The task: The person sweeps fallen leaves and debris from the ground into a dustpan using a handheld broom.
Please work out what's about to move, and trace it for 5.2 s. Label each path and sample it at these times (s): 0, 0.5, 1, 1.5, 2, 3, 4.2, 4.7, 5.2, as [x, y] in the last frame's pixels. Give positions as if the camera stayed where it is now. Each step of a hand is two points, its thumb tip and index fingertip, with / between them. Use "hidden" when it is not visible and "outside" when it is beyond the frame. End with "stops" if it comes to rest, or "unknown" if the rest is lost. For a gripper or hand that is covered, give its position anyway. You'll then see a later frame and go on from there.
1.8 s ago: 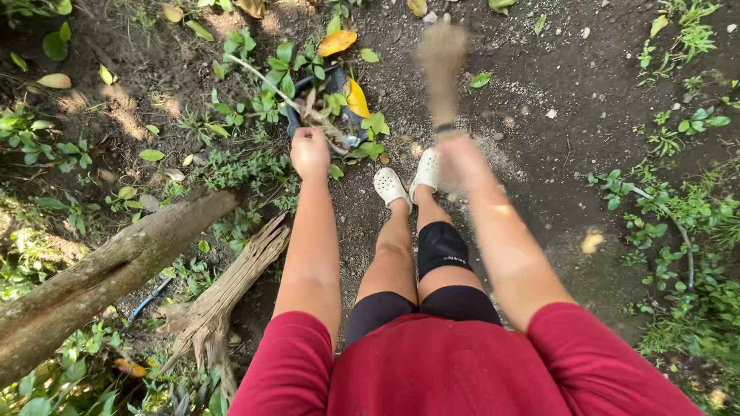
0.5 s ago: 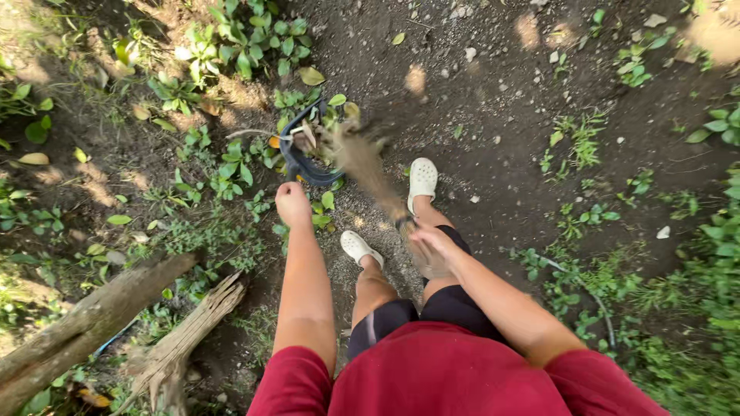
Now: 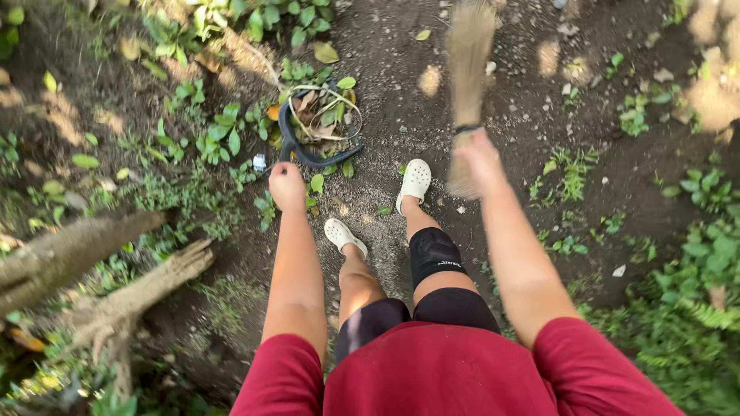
straw hand broom: [467, 92] [403, 148] [336, 181] [296, 112] [345, 174] [380, 155] [314, 300] [308, 290] [267, 190]
dark long-handled dustpan: [319, 127] [291, 139] [269, 190] [265, 200] [258, 208] [256, 216] [235, 288] [236, 286] [236, 295]
pale looped vine strip: [324, 110] [293, 110] [254, 120] [354, 210] stops
broad orange leaf: [274, 112] [274, 112] [266, 124] [309, 117] stops
narrow yellow leaf: hidden hidden [273, 166] [270, 175] [262, 184] [261, 194] [249, 287] [255, 282] [246, 299]
pile of green and brown leaves: [323, 116] [294, 134] [269, 192] [266, 196] [269, 207] [266, 216] [244, 275] [248, 270] [236, 289]
left hand: [289, 163]/[289, 165] [264, 201]/[267, 201] [263, 223]/[269, 223] [267, 225]/[271, 227] [265, 229]/[270, 229] [262, 230]/[266, 229] [255, 307]/[258, 305] [257, 305]/[261, 303] [250, 332]/[256, 328]
right hand: [460, 154]/[464, 136] [462, 200]/[459, 169] [364, 212]/[359, 194] [330, 147]/[327, 117] [402, 197]/[393, 177] [399, 190]/[405, 169] [350, 324]/[347, 306] [343, 310]/[347, 301] [290, 211]/[296, 208]

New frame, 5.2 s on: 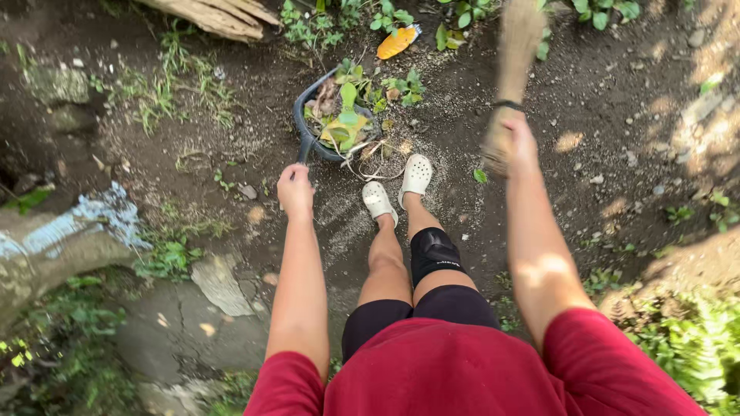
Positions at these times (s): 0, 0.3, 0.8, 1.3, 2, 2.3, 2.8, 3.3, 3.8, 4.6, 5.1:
straw hand broom: [512, 79] [397, 155] [446, 145] [463, 77] [464, 151] [423, 147] [342, 222] [346, 205] [54, 173] outside outside
dark long-handled dustpan: [333, 116] [323, 108] [326, 107] [322, 112] [307, 122] [284, 147] [260, 160] [190, 200] outside outside outside
broad orange leaf: [397, 42] [336, 101] [329, 97] [324, 100] [315, 107] [291, 127] [240, 153] [180, 184] outside outside hidden
small white wrapper: [414, 31] [345, 90] [347, 92] [347, 91] [337, 138] [329, 144] [315, 152] [307, 136] [97, 137] hidden hidden
pile of green and brown leaves: [341, 110] [326, 111] [333, 111] [327, 116] [313, 126] [286, 153] [261, 160] [194, 207] outside outside hidden
left hand: [304, 163]/[308, 165] [305, 149]/[308, 152] [312, 150]/[313, 152] [310, 151]/[311, 155] [286, 164]/[289, 165] [263, 193]/[268, 193] [270, 196]/[266, 189] [186, 265]/[188, 248] [23, 365]/[22, 359] outside outside
right hand: [507, 119]/[498, 120] [426, 192]/[420, 175] [450, 183]/[450, 181] [488, 113]/[473, 122] [499, 194]/[493, 190] [414, 183]/[415, 184] [377, 280]/[379, 252] [370, 238]/[362, 237] [91, 178]/[104, 195] outside outside

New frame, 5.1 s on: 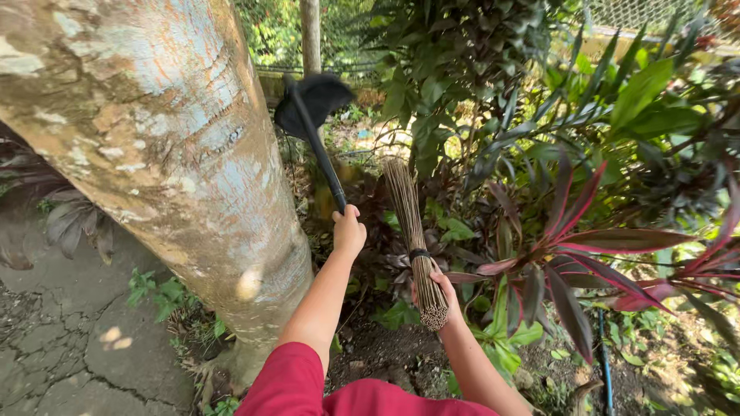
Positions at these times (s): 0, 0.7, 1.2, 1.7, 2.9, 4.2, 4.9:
straw hand broom: [412, 231] [518, 329] outside outside outside outside hidden
dark long-handled dustpan: [312, 104] [544, 192] outside outside outside outside outside
left hand: [359, 228]/[354, 217] [394, 382]/[404, 377] outside outside outside outside outside
right hand: [431, 272]/[424, 257] outside/[514, 390] outside outside outside outside unknown

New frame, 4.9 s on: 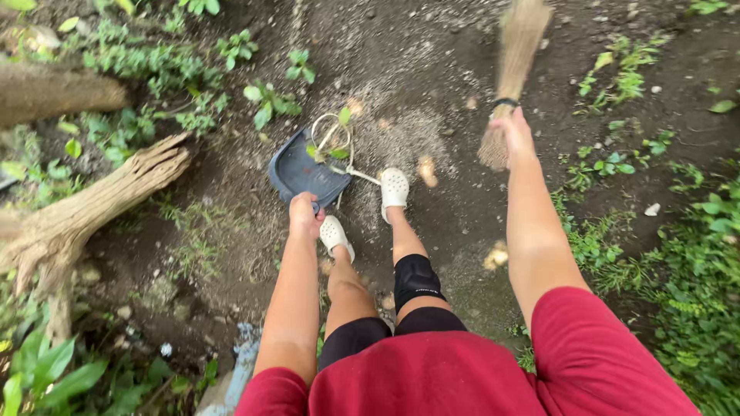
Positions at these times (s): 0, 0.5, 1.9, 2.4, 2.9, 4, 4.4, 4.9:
straw hand broom: [510, 81] [384, 215] [307, 286] [293, 237] [280, 292] [267, 297] [238, 265] [284, 308]
dark long-handled dustpan: [308, 170] [290, 175] [247, 261] [243, 289] [235, 298] [226, 304] [232, 319] [243, 358]
pale looped vine strip: [334, 141] [288, 171] [235, 235] [229, 271] [222, 295] [221, 293] [227, 297] [236, 331]
left hand: [312, 195]/[314, 195] [306, 199]/[306, 198] [261, 290]/[257, 285] [255, 334]/[251, 327] [255, 306]/[255, 306] [250, 311]/[249, 310] [254, 352]/[251, 348] [266, 367]/[264, 368]
right hand: [496, 124]/[508, 105] [439, 266]/[426, 233] [337, 325]/[334, 299] [315, 275]/[318, 249] [318, 324]/[315, 297] [289, 308]/[292, 282] [264, 291]/[278, 258] [304, 328]/[311, 313]

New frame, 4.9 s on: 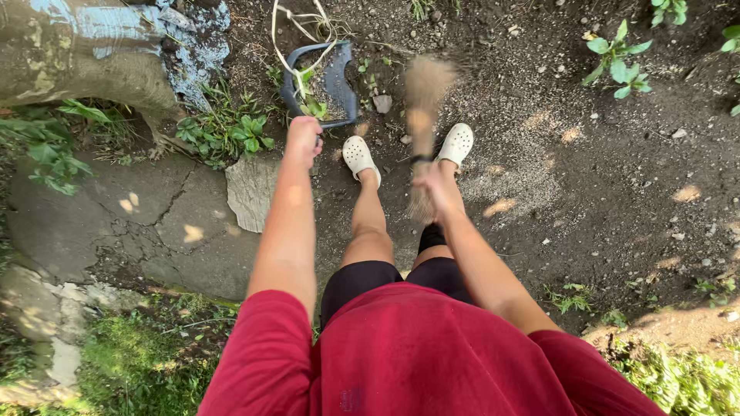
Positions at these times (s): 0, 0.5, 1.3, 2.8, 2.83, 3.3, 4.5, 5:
straw hand broom: [423, 136] [440, 163] [354, 138] hidden hidden hidden outside [259, 27]
dark long-handled dustpan: [320, 87] [303, 90] [292, 84] hidden hidden hidden outside [224, 110]
pale looped vine strip: [301, 37] [299, 41] [296, 35] outside outside outside outside outside
left hand: [320, 128]/[317, 125] [311, 127]/[310, 125] [298, 124]/[298, 120] unknown
right hand: [418, 177]/[420, 171] [437, 203]/[430, 200] [381, 183]/[381, 176] unknown

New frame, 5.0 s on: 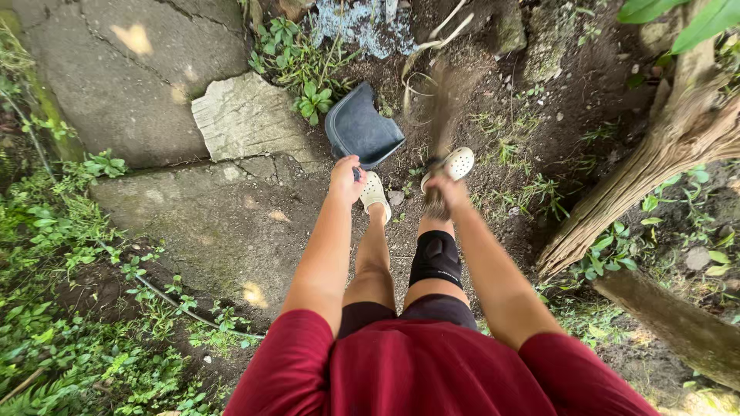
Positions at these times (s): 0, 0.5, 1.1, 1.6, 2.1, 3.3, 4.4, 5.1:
straw hand broom: [441, 139] [410, 207] outside hidden hidden [386, 367] outside outside
dark long-handled dustpan: [362, 127] [367, 110] hidden hidden hidden [532, 352] outside outside
pale looped vine strip: [430, 52] [371, 99] hidden hidden hidden hidden hidden hidden
left hand: [357, 158]/[356, 154] [346, 176]/[344, 165] outside unknown
right hand: [429, 183]/[441, 182] [435, 259]/[435, 236] [589, 229]/[636, 119] unknown

